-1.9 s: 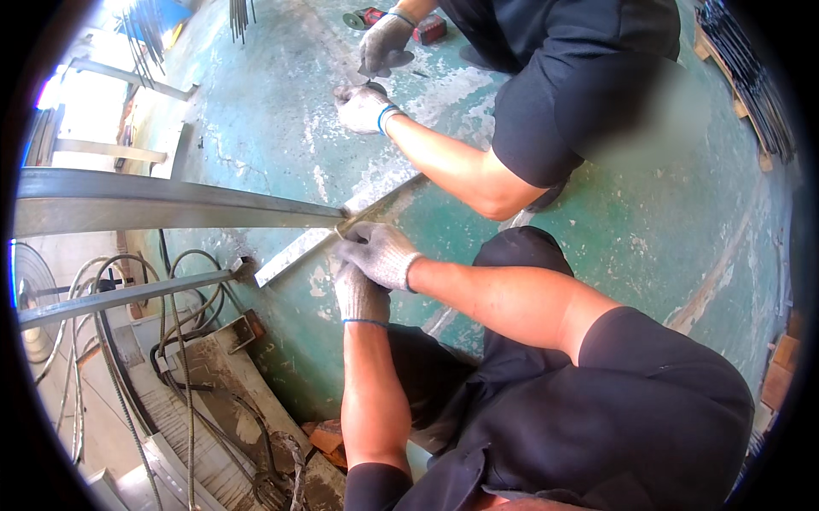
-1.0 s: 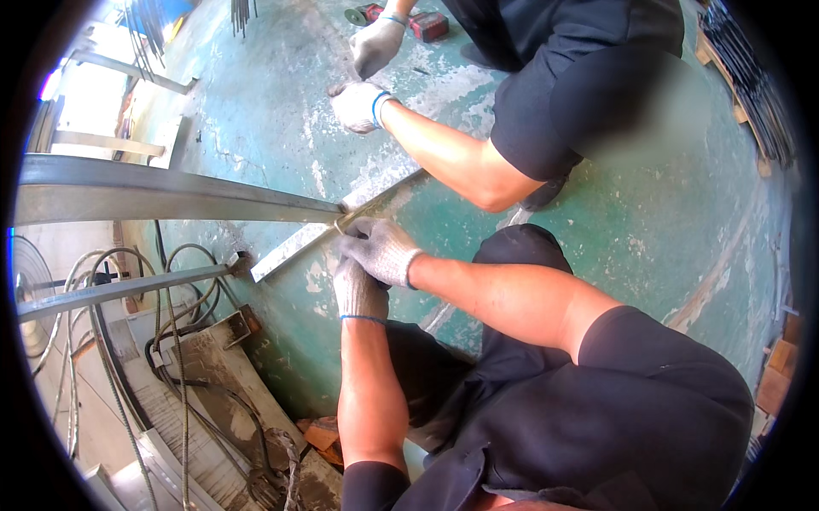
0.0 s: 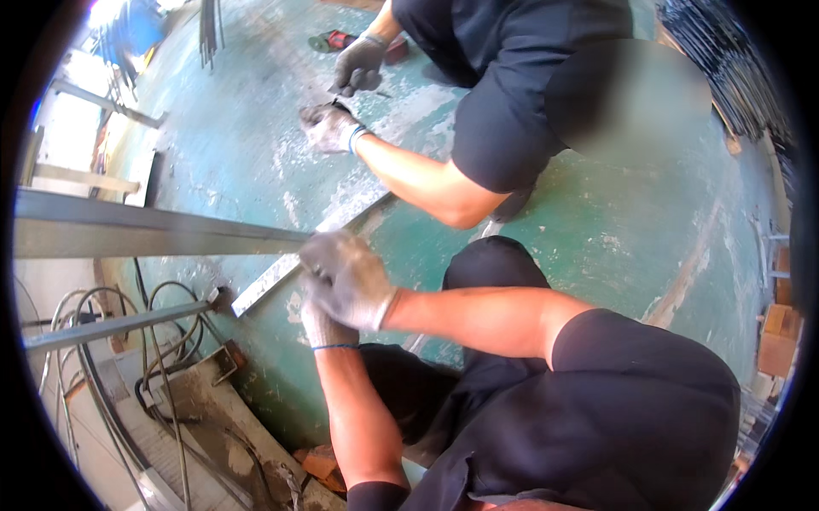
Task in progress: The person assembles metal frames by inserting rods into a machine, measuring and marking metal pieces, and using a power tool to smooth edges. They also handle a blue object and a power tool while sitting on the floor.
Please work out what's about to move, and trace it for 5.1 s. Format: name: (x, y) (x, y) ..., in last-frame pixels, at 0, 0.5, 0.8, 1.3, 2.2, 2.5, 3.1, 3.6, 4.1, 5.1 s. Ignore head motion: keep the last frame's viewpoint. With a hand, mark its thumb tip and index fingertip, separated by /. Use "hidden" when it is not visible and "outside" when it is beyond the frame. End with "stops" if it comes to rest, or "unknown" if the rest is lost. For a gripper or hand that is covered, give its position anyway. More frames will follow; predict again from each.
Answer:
left hand: (337, 280)/(337, 266) (327, 266)/(328, 275) (325, 267)/(329, 270) (326, 277)/(336, 263) (341, 283)/(333, 260) stops
right hand: (307, 278)/(309, 260) (252, 435)/(239, 415) (242, 451)/(235, 430) (314, 288)/(316, 277) (314, 271)/(321, 266) stops

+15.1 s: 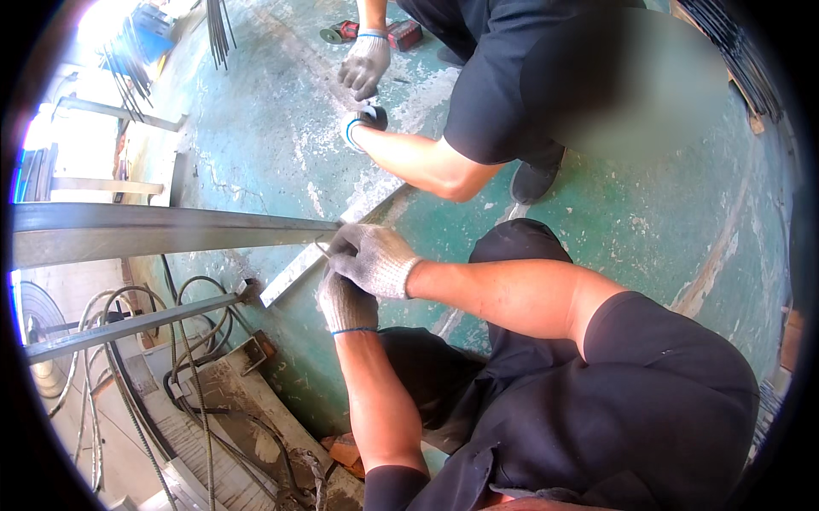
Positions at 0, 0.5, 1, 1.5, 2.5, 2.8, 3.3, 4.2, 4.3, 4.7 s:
black hex key: hidden hidden hidden hidden hidden hidden (356, 182) (356, 182) (356, 182) (352, 200)
left hand: (363, 266)/(359, 244) (364, 265)/(358, 247) (363, 267)/(357, 245) (363, 266)/(358, 245) (362, 266)/(356, 246) (364, 266)/(358, 245) (364, 266)/(359, 250) (366, 263)/(357, 245) (361, 261)/(358, 250) (348, 256)/(349, 256)
right hand: (336, 259)/(341, 253) (334, 259)/(340, 254) (335, 259)/(340, 254) (336, 259)/(341, 254) (336, 259)/(341, 254) (336, 258)/(342, 253) (339, 255)/(341, 250) (340, 253)/(342, 250) (340, 253)/(342, 249) (365, 204)/(359, 193)

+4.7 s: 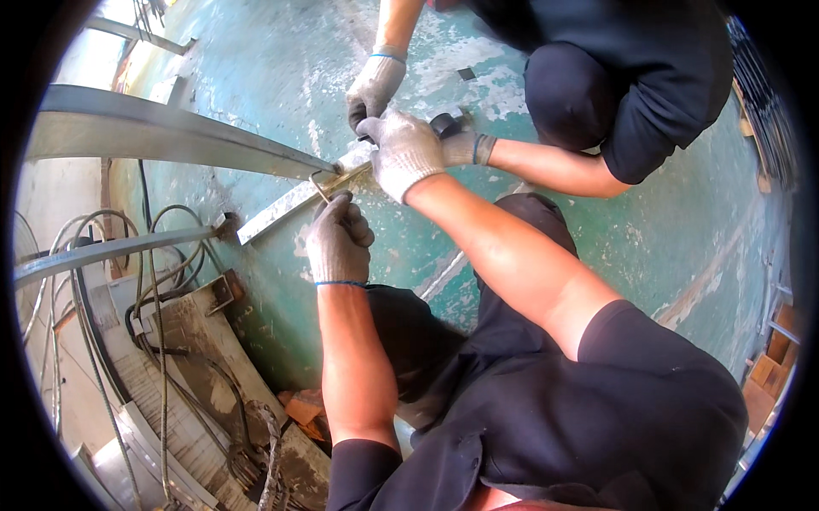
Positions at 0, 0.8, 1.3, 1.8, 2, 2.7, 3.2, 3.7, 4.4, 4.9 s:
silver hex key: (320, 190) (296, 378) (304, 506) outside outside outside outside (302, 510) outside hidden
black hex key: (362, 137) (316, 362) outside outside outside hidden hidden hidden outside hidden
black hex key: hidden hidden hidden hidden hidden hidden (77, 118) (285, 30) (117, 257) hidden
left hand: (344, 196)/(345, 196) (391, 290)/(411, 294) (327, 509)/outside outside outside (380, 510)/(390, 503) outside (318, 504)/outside outside unknown
right hand: (374, 145)/(369, 132) (386, 283)/(386, 276) outside unknown

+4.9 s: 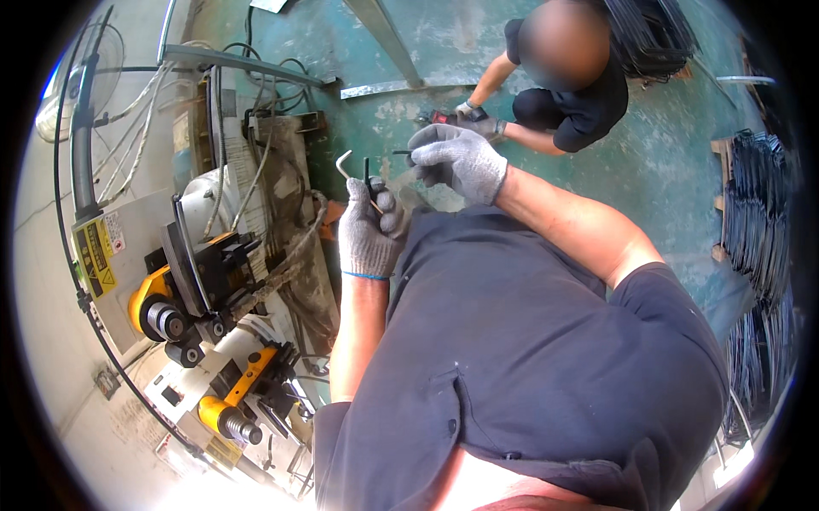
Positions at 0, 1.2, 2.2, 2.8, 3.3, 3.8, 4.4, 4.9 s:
silver hex key: (344, 169) (380, 146) (380, 143) (360, 140) (359, 128) (357, 129) (358, 127) (365, 125)
black hex key: (369, 180) (403, 157) (403, 149) (384, 145) (382, 133) (378, 134) (377, 136) (385, 133)
black hex key: (403, 152) (417, 148) (412, 144) (393, 142) (391, 131) (386, 128) (392, 128) (398, 126)
left hand: (349, 181)/(376, 186) (383, 157)/(409, 170) (384, 154)/(402, 174) (374, 152)/(388, 164) (373, 146)/(383, 153) (367, 140)/(384, 151) (366, 141)/(384, 154) (372, 139)/(388, 153)
right hand: (418, 150)/(413, 146) (424, 156)/(418, 161) (412, 155)/(412, 161) (388, 150)/(388, 153) (383, 139)/(386, 149) (385, 136)/(386, 145) (397, 136)/(391, 142) (400, 136)/(394, 140)

